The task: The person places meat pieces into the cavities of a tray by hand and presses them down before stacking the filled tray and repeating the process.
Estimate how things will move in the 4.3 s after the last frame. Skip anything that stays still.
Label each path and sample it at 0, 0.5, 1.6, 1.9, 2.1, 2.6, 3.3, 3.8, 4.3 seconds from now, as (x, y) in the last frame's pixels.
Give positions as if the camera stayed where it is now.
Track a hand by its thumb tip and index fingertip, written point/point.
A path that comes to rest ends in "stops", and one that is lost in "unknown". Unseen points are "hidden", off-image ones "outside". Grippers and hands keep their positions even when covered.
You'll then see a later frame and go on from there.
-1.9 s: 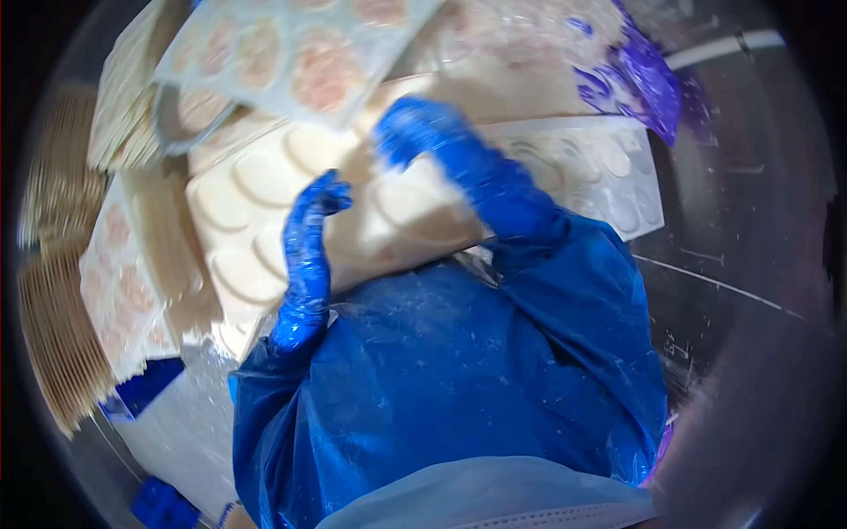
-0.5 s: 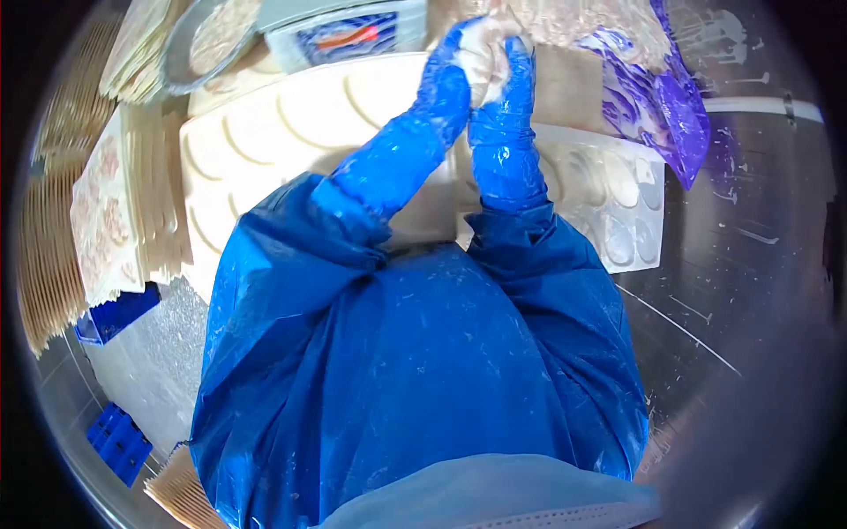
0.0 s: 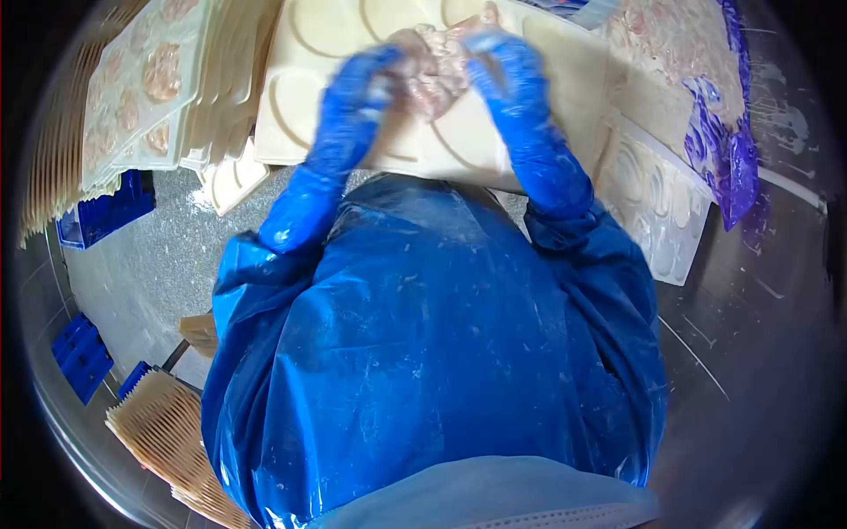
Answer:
handful of raw meat pieces: (434, 69) (432, 98) (440, 120) (440, 120) (440, 120) (440, 120) (440, 120) (462, 129) (445, 118)
left hand: (375, 87)/(378, 55) (406, 67)/(406, 48) (305, 55)/(318, 32) (358, 56)/(336, 17) (356, 48)/(333, 12) (399, 37)/(389, 7) (419, 13)/(429, 10) (473, 76)/(481, 62) (481, 53)/(486, 34)
right hand: (479, 66)/(483, 53) (428, 82)/(436, 63) (361, 50)/(345, 40) (399, 30)/(386, 24) (502, 21)/(502, 5) (500, 59)/(496, 42) (530, 30)/(530, 23) (494, 8)/(501, 1) (525, 43)/(524, 29)

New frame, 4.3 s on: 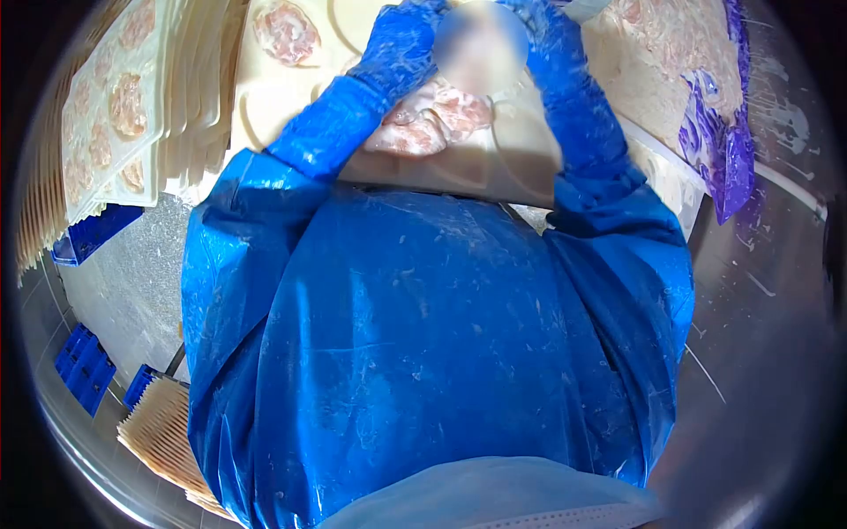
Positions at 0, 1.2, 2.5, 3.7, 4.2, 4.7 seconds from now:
left hand: (456, 39)/(461, 18) (446, 27)/(471, 8) (436, 52)/outside (307, 50)/(268, 25) (299, 34)/(274, 4) (321, 100)/(289, 55)
right hand: (507, 24)/(505, 9) (461, 47)/(478, 26) (465, 73)/(466, 28) (343, 86)/(312, 63) (462, 47)/(450, 27) (416, 54)/(399, 34)

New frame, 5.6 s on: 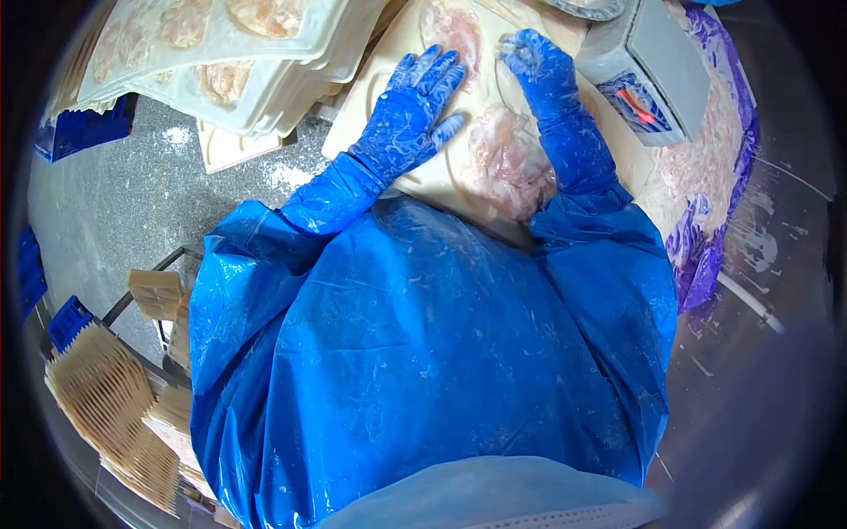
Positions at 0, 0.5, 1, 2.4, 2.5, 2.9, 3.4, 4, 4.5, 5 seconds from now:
handful of raw meat pieces: (510, 163) (510, 163) (510, 163) (510, 163) (510, 163) (510, 163) (510, 163) (510, 163) (485, 170) (493, 170)
left hand: (464, 116)/(462, 68) (460, 105)/(457, 53) (475, 61)/(470, 9) (476, 82)/(500, 59) (502, 88)/(529, 72) (499, 88)/(517, 81) (489, 83)/(516, 75) (530, 131)/(558, 94) (498, 157)/(516, 137) (627, 178)/(627, 168)
right hand: (506, 52)/(506, 40) (483, 14)/outside (584, 108)/(581, 90) (563, 120)/(562, 102) (546, 113)/(547, 95) (524, 83)/(525, 79) (539, 126)/(537, 117) (579, 156)/(582, 143) (522, 162)/(531, 147) (614, 196)/(617, 172)

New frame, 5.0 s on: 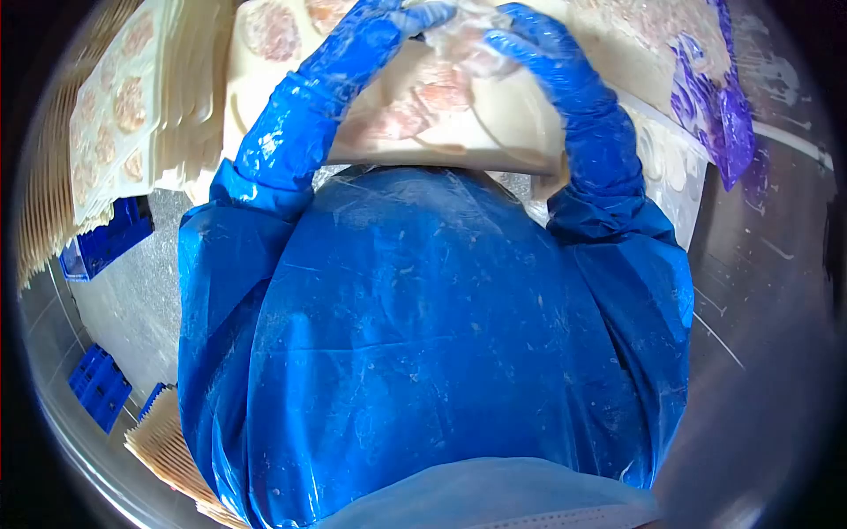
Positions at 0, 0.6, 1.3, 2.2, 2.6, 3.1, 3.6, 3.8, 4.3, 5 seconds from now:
handful of raw meat pieces: (413, 106) (413, 106) (409, 100) (411, 114) (413, 124) (413, 124) (413, 124) (391, 120) (325, 121) (325, 121)
raw meat portion: (466, 37) (518, 26) (528, 36) stops
raw meat portion: hidden hidden hidden (506, 108) (522, 126) (517, 113) stops
raw meat portion: hidden hidden hidden hidden hidden hidden hidden hidden (270, 103) (276, 124)
left hand: (452, 9)/(452, 1) (508, 34)/(517, 0) (389, 91)/(389, 64) (487, 89)/(501, 81) (485, 130)/(508, 115) (474, 121)/(493, 108) (391, 106)/(388, 81) (383, 104)/(376, 86) (248, 100)/(252, 85) (271, 150)/(270, 125)
right hand: (495, 46)/(487, 21) (509, 83)/(518, 40) (450, 103)/(452, 82) (503, 114)/(519, 95) (535, 147)/(536, 128) (526, 161)/(522, 150) (509, 148)/(507, 122) (414, 111)/(415, 96) (292, 83)/(292, 84) (321, 110)/(300, 102)

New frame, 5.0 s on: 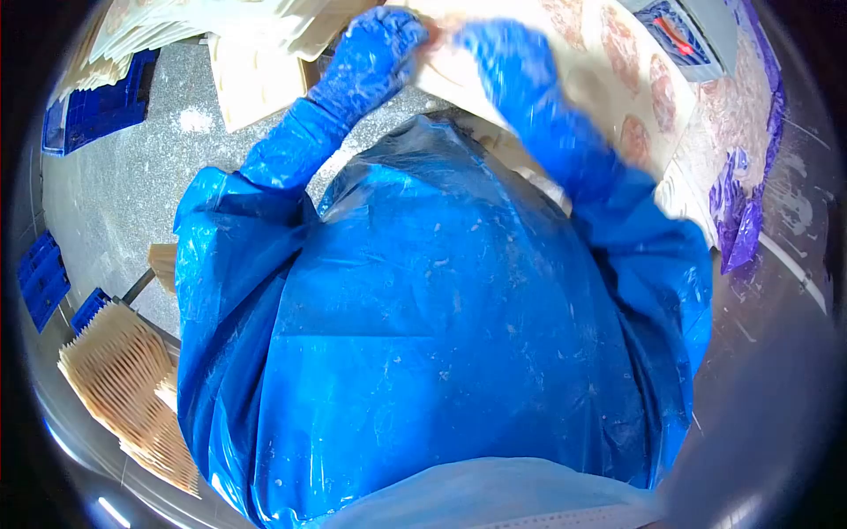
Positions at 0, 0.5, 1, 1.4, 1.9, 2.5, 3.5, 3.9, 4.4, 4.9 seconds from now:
handful of raw meat pieces: (524, 69) (524, 69) (524, 69) (553, 121) (547, 76) (535, 74) stops
raw meat portion: (437, 36) (461, 30) (461, 30) (461, 30) (461, 30) (461, 30) (461, 30) (461, 30) (461, 30) hidden
left hand: (404, 58)/(424, 32) (439, 66)/(456, 43) (495, 65)/(500, 5) (540, 120)/(549, 97) (525, 129)/(530, 101) (500, 46)/(529, 28) (554, 86)/(572, 49) (546, 152)/(561, 93) (461, 86)/(450, 36) (514, 50)/outside
right hand: (483, 51)/(465, 31) (473, 72)/(462, 41) (594, 115)/(602, 95) (554, 132)/(566, 118) (586, 70)/(588, 52) (531, 130)/(523, 107) (642, 148)/(653, 137) (674, 156)/(677, 143) (457, 62)/(445, 22) (649, 119)/(663, 94)

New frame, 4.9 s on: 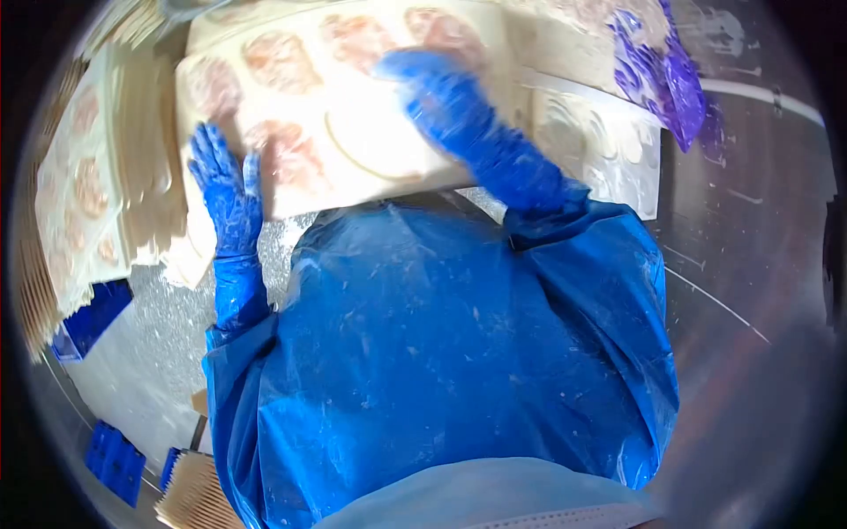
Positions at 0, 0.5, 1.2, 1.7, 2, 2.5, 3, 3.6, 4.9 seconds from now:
raw meat piece: hidden hidden hidden hidden (553, 20) (490, 44) (364, 119) (351, 129) (369, 144)
left hand: (257, 153)/(213, 124) (248, 149)/(221, 120) (237, 152)/(216, 125) (233, 156)/(215, 130) (235, 157)/(218, 131) (237, 155)/(219, 132) (363, 170)/(367, 137) (315, 124)/(318, 102) (330, 149)/(326, 130)
right hand: (398, 99)/(385, 63) (566, 9)/outside (533, 28)/(544, 20) (574, 30)/(586, 17) (564, 10)/outside outside (392, 165)/(380, 152) (366, 179)/(345, 154) (532, 32)/(530, 18)

